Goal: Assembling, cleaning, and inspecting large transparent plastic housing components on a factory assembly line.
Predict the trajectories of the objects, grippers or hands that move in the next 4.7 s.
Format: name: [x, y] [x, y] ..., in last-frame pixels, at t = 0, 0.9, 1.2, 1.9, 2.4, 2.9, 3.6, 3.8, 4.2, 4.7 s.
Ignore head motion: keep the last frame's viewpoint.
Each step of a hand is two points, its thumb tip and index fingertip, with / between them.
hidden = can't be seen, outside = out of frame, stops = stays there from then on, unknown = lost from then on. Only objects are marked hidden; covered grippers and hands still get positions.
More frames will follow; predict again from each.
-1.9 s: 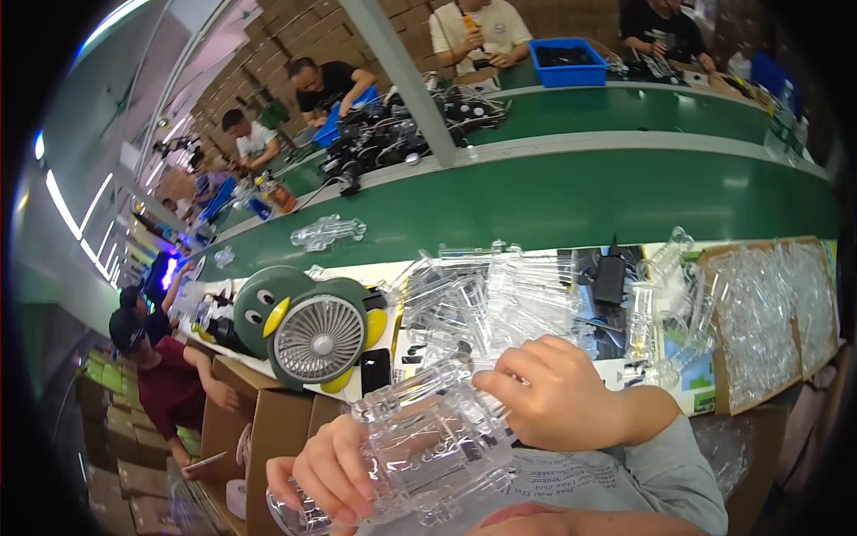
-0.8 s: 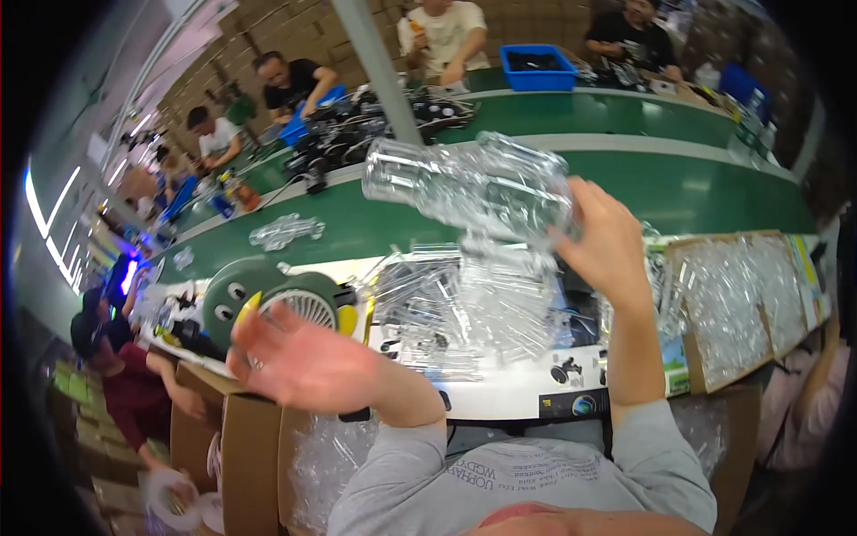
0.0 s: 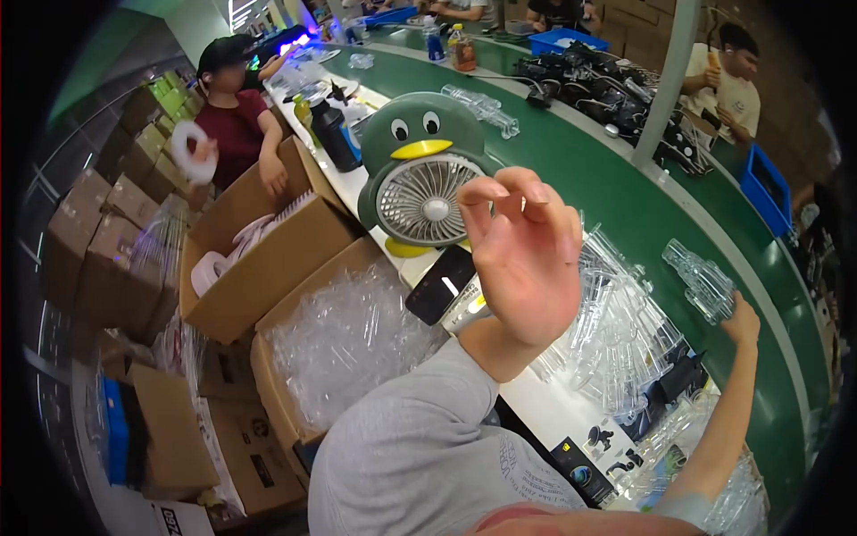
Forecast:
clear plastic nutcracker-shaped housing: [702, 281] [659, 252] stops
clear plastic legs piece with round rim: hidden hidden hidden hidden hidden hidden [619, 381] [594, 402] [567, 418] [487, 408]
left hand: [491, 221]/[492, 181] [463, 237]/[466, 203] [491, 234]/[493, 192] [694, 332]/[705, 321] [694, 332]/[706, 315] [692, 321]/[701, 302] [659, 277]/[661, 259] [660, 282]/[662, 262] [661, 280]/[663, 261] [684, 311]/[682, 299]
right hand: [727, 323]/[734, 294] [735, 299]/[738, 260] [640, 369]/[648, 325] [598, 349]/[621, 312] [603, 350]/[622, 320] [620, 357]/[631, 334] [609, 403]/[623, 398] [599, 416]/[617, 414] [568, 433]/[594, 433] [476, 424]/[490, 414]

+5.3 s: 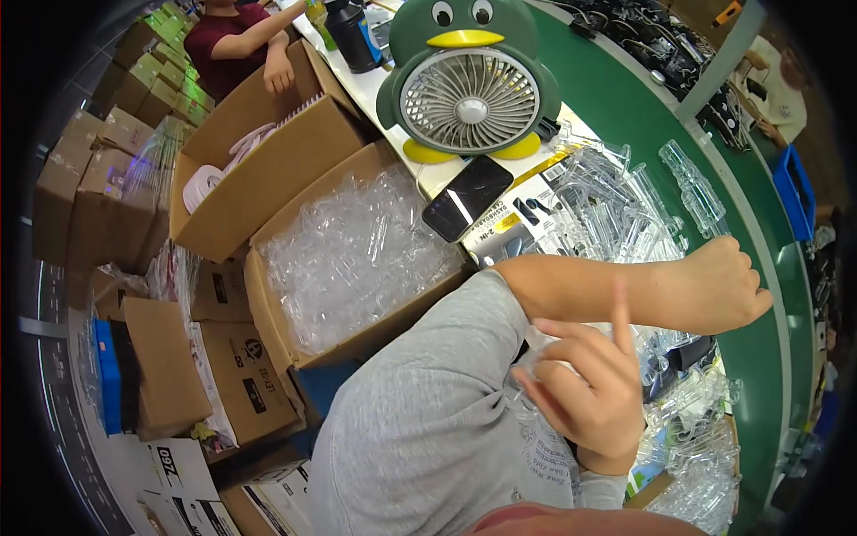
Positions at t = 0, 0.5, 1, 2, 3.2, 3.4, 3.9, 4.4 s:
clear plastic legs piece with round rim: [538, 359] [558, 373] [727, 391] [777, 309] [755, 267] [749, 259] [686, 156] [642, 126]
black glue bottle with nozzle: [691, 354] [691, 354] [691, 354] [691, 354] [691, 354] [691, 354] [689, 345] [686, 336]
left hand: [732, 305]/[731, 298] [730, 308]/[732, 295] [753, 369]/[794, 367] [754, 369]/[789, 270] [734, 328]/[774, 224] [739, 316]/[770, 222] [710, 177]/[693, 67] [650, 111]/[660, 38]
right hand: [531, 369]/[555, 378] [576, 366]/[604, 373] [788, 387]/[794, 372] [750, 379]/[790, 308] [728, 353]/[782, 282] [697, 345]/[753, 267] [779, 346]/[816, 330] [698, 348]/[697, 342]

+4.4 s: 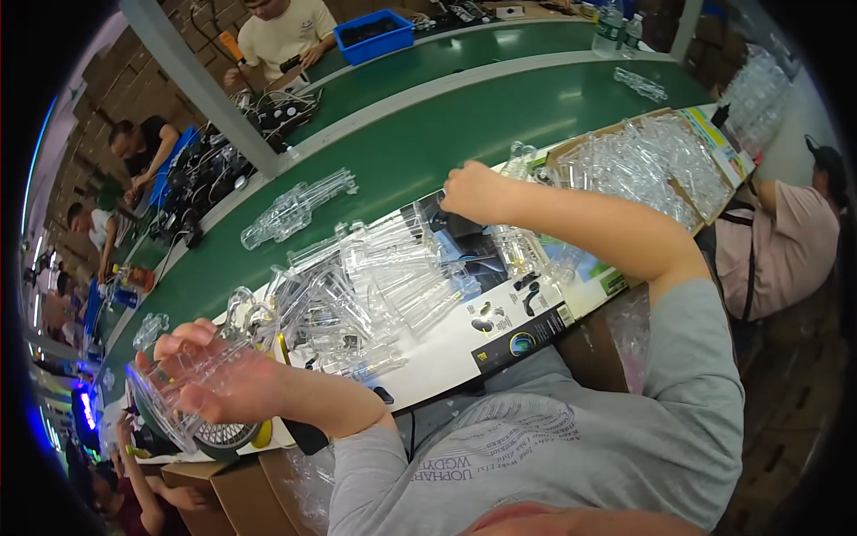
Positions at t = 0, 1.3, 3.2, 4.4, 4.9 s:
clear plastic legs piece with round rim: [194, 382] [216, 296] [320, 236] [306, 247] [316, 263]
black glue bottle with nozzle: [457, 218] [430, 110] [491, 215] [506, 198] [510, 183]
left hand: [180, 391]/[144, 347] [261, 278]/[196, 249] [361, 230]/[289, 210] [347, 234]/[274, 223] [350, 240]/[280, 231]
right hand: [469, 206]/[463, 207] [406, 151]/[424, 75] [490, 224]/[486, 155] [502, 201]/[497, 141] [512, 179]/[505, 126]

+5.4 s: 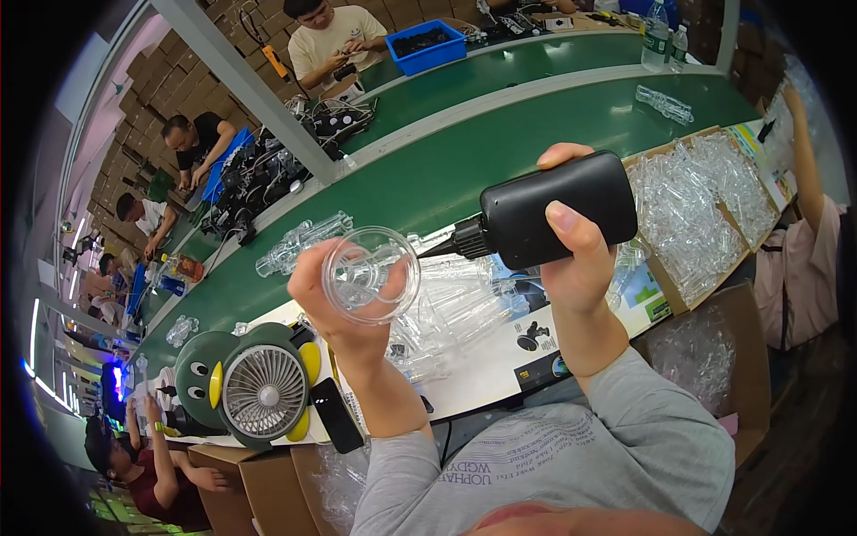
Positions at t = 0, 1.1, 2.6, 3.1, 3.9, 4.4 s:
clear plastic legs piece with round rim: [370, 275] [386, 265] [382, 258] [392, 265] [362, 271] [293, 274]
black glue bottle with nozzle: [556, 210] [567, 205] [569, 200] [571, 200] [568, 189] [478, 160]
left hand: [407, 258]/[334, 241] [410, 258]/[352, 230] [360, 271]/[344, 227] [368, 273]/[356, 232] [348, 278]/[329, 237] [280, 299]/[248, 256]
right hand: [556, 209]/[551, 154] [566, 206]/[566, 154] [569, 198]/[566, 149] [571, 203]/[571, 151] [564, 183]/[568, 136] [472, 173]/[465, 147]

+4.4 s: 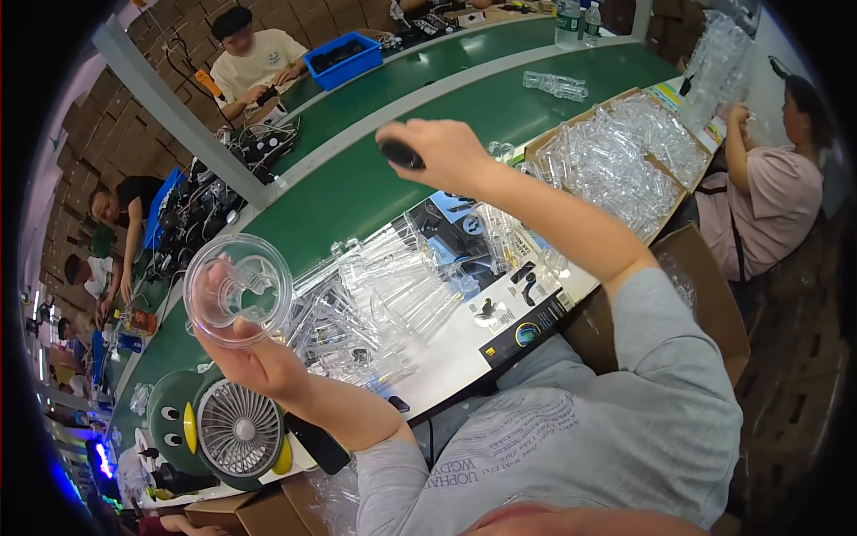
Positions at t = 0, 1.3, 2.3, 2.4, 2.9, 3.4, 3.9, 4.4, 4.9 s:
clear plastic legs piece with round rim: [241, 288] [353, 210] [570, 72] [562, 76] [451, 26] [347, 216] [343, 229] [353, 270] [353, 277]
black glue bottle with nozzle: [403, 153] hidden [448, 205] stops
clear plastic torso housing with arms: [556, 86] [556, 86] [556, 86] [548, 67] [444, 16] [252, 279] [240, 327] [245, 343] [248, 345]
left hand: [233, 315]/[195, 279] [351, 241]/[291, 215] [301, 252]/[261, 224] [290, 262]/[253, 234] [277, 284]/[240, 242] [212, 316]/[189, 270] [171, 371]/[164, 326] [177, 375]/[167, 323] [182, 376]/[168, 318]
right hand: [399, 167]/[389, 142] [368, 266]/[334, 227] [551, 74]/[555, 79] [541, 78]/[545, 82] [438, 36]/[431, 41] [339, 237]/[309, 217] [361, 261]/[344, 186] [387, 302]/[344, 242] [385, 308]/[340, 249]

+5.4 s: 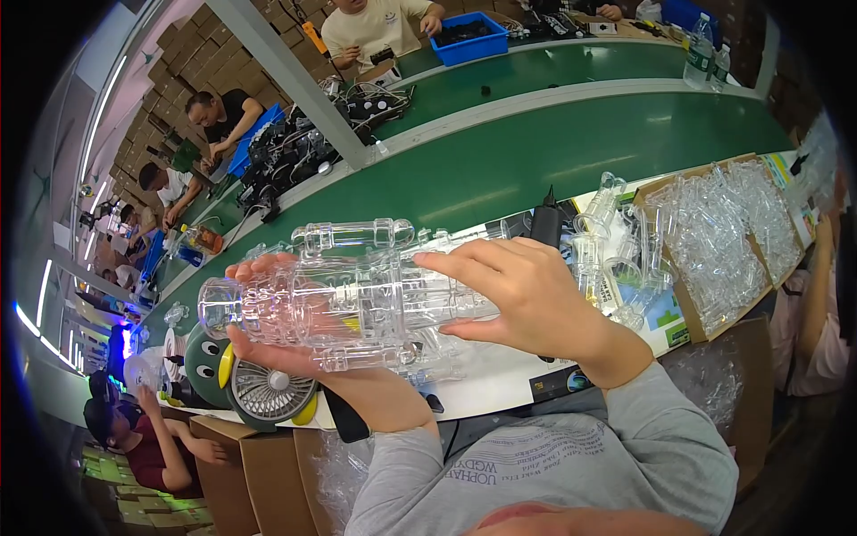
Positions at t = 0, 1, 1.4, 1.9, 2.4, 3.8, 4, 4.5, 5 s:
clear plastic legs piece with round rim: [435, 288] [437, 291] [433, 291] [429, 303] [422, 302] [445, 291] [433, 294] [413, 302] [432, 291]
clear plastic torso housing with arms: [308, 299] [312, 297] [310, 297] [302, 318] [296, 317] [320, 308] [316, 307] [347, 297] [285, 320]
left hand: [232, 327]/[236, 273] [233, 327]/[238, 271] [232, 326]/[238, 274] [227, 372]/[217, 302] [222, 369]/[215, 300] [218, 357]/[238, 265] [220, 346]/[238, 252] [285, 312]/[351, 231] [148, 373]/[161, 313]
right hand: [459, 329]/[427, 258] [458, 329]/[431, 259] [459, 326]/[427, 259] [455, 338]/[427, 272] [452, 337]/[421, 266] [462, 302]/[437, 252] [455, 308]/[440, 261] [446, 293]/[443, 272] [471, 284]/[465, 262]

